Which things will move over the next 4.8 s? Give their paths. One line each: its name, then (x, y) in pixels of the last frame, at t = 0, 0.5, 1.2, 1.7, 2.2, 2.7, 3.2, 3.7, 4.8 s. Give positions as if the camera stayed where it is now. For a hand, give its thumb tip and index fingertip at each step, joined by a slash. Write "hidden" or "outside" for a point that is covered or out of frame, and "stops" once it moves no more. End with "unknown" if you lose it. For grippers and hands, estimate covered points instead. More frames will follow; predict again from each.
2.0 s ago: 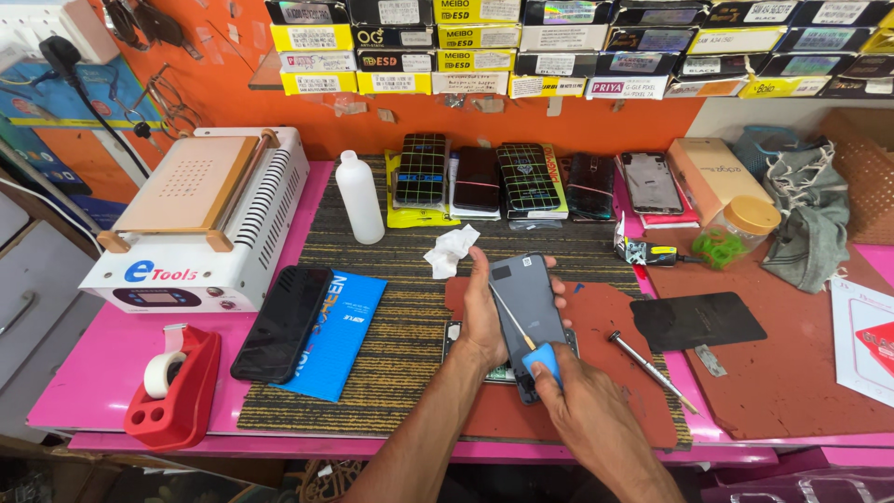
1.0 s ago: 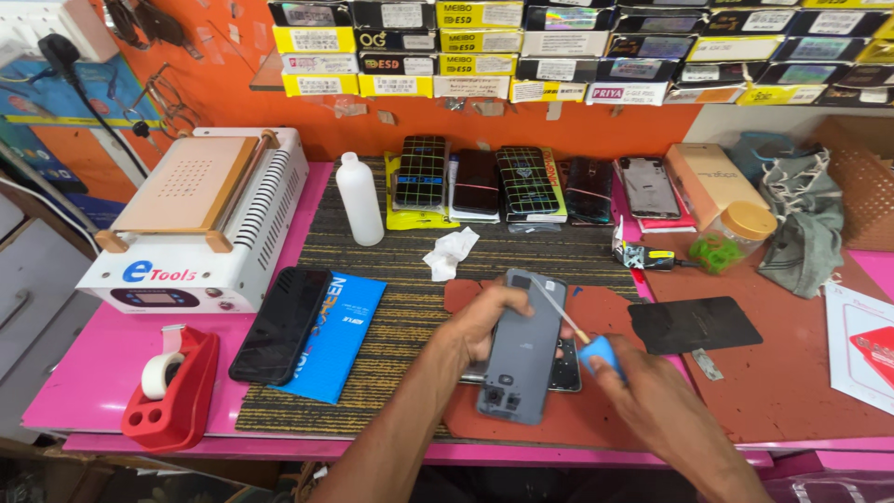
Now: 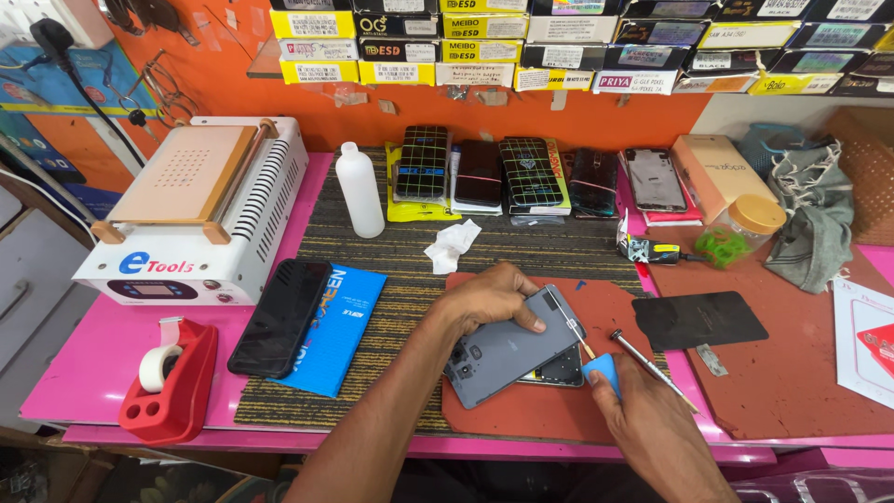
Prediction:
gray phone back cover: (511, 347) (513, 346) (513, 347) (517, 344) (563, 258) (540, 250) stops
blue-handled glue remover tool: (599, 370) (597, 371) (594, 373) (608, 371) (629, 373) (632, 373) (627, 372) (628, 371) (618, 374)
left hand: (539, 331)/(549, 309) (540, 332)/(549, 309) (539, 330)/(549, 307) (539, 315)/(545, 290) (512, 254)/(520, 231) (491, 258)/(492, 237) (493, 260)/(496, 237) (492, 259)/(494, 235) (497, 262)/(501, 240)
right hand: (593, 377)/(614, 368) (592, 379)/(614, 371) (592, 383)/(613, 377) (605, 376)/(620, 362) (630, 379)/(649, 360) (631, 380)/(657, 359) (626, 381)/(647, 363) (627, 378)/(648, 366) (613, 381)/(636, 367)

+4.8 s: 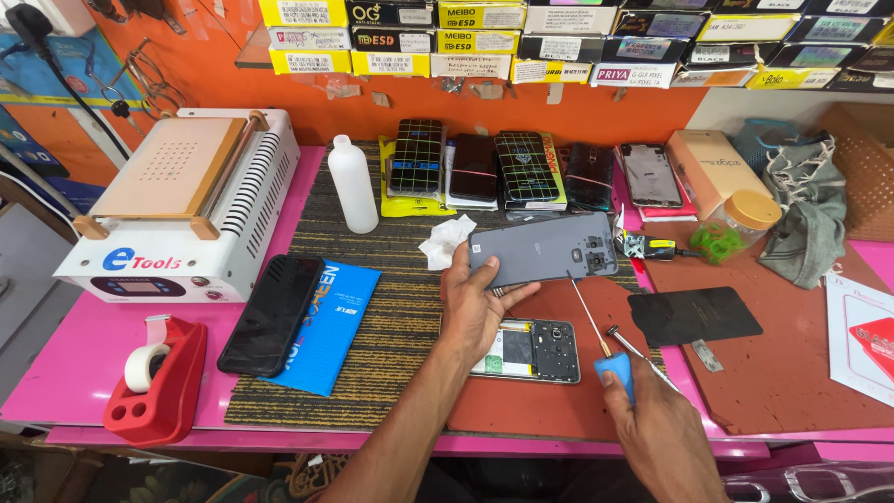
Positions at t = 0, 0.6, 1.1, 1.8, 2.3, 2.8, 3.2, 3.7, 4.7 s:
gray phone back cover: (542, 249) (555, 330) (547, 431) (547, 328) (532, 340) stops
blue-handled glue remover tool: (613, 369) (631, 433) (653, 436) (595, 454) (620, 455) (613, 453) stops
opened phone body with exposed battery: (513, 349) (513, 349) (513, 349) (490, 273) stops
left hand: (493, 258)/(496, 235) (523, 325)/(534, 303) (502, 395)/(518, 378) (507, 335)/(496, 288) (498, 384)/(480, 306) (500, 382)/(480, 312) stops
right hand: (609, 377)/(631, 362) (637, 426)/(629, 431) (674, 445)/(649, 430) (597, 460)/(614, 413) (622, 462)/(643, 411) (614, 459)/(633, 417) (608, 462)/(626, 410) (614, 459)/(635, 415) (615, 459)/(630, 412)

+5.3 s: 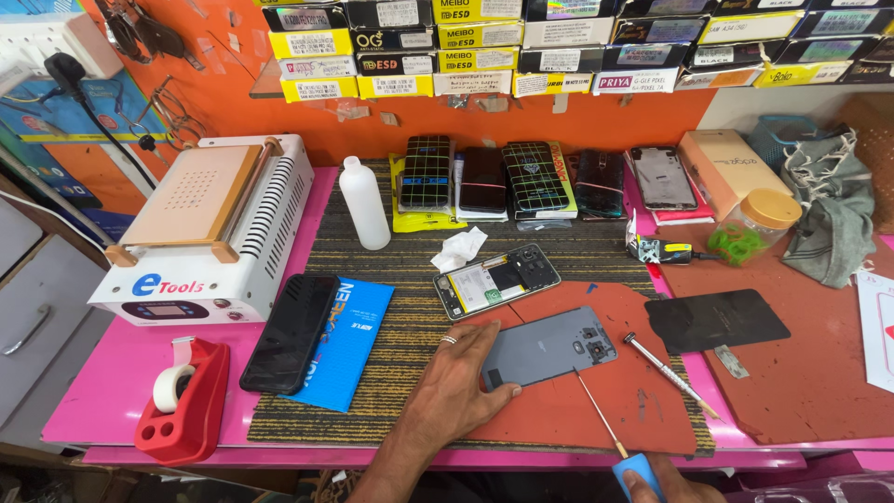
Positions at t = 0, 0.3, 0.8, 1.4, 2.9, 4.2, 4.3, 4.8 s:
gray phone back cover: (545, 349) (545, 350) (546, 352) (545, 352) (557, 332) (553, 339) stops
blue-handled glue remover tool: (630, 467) (629, 468) (627, 470) (616, 475) (657, 447) (657, 452) (653, 454) (650, 457)
left hand: (516, 394)/(490, 327) (514, 394)/(490, 327) (514, 395)/(490, 328) (513, 394)/(489, 326) (541, 354)/(554, 307) (537, 364)/(551, 331) stops
right hand: (636, 469)/(653, 425) (634, 471)/(652, 428) (631, 472)/(653, 434) (622, 476)/(634, 443) (657, 459)/(670, 426) (659, 466)/(669, 430) (655, 472)/(664, 433) (652, 474)/(665, 434)

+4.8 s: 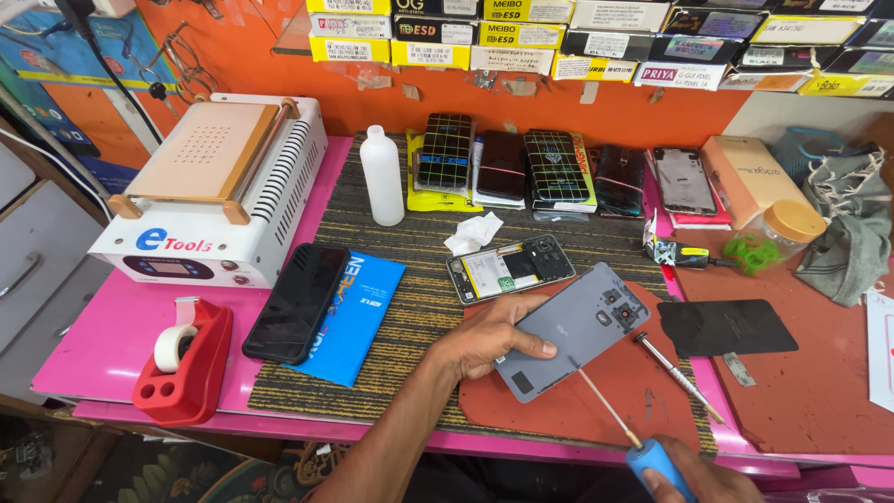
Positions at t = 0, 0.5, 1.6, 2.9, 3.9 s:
blue-handled glue remover tool: (647, 456) (651, 456) (630, 474) (630, 476) (618, 481)
right hand: (648, 472)/(663, 435) (652, 471)/(663, 436) (635, 488)/(636, 447) (631, 491)/(635, 448) (618, 488)/(621, 445)

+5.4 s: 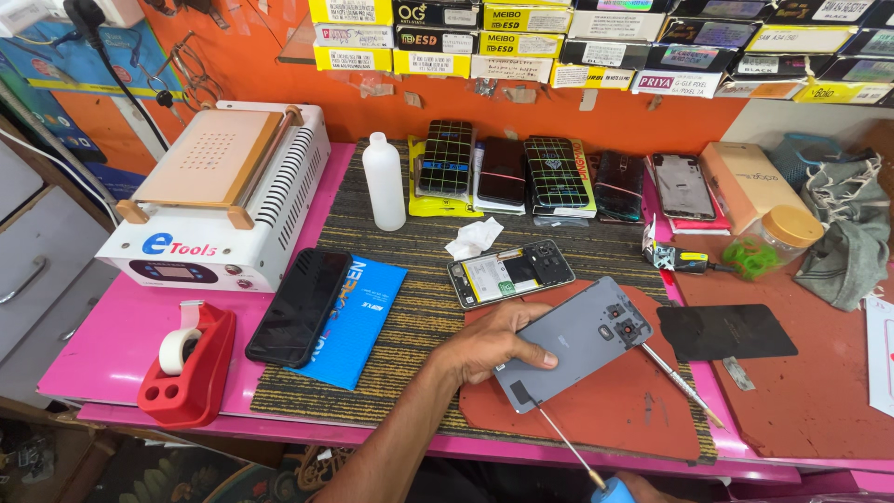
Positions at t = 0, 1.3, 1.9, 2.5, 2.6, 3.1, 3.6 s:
gray phone back cover: (571, 344) (576, 341) (571, 344) (568, 339) (558, 326) (557, 242) (555, 247)
blue-handled glue remover tool: (609, 492) (592, 497) (617, 492) (612, 490) (600, 481) (582, 299) (575, 276)
left hand: (553, 366)/(570, 333) (557, 361)/(575, 329) (553, 367)/(568, 339) (551, 359)/(566, 329) (544, 345)/(558, 309) (546, 256)/(553, 202) (531, 209)/(566, 229)
right hand: (598, 492)/(604, 453) (604, 495)/(608, 459) (607, 489)/(610, 455) outside/(615, 466) (612, 496)/(610, 453) (586, 291)/(585, 281) (573, 275)/(579, 261)

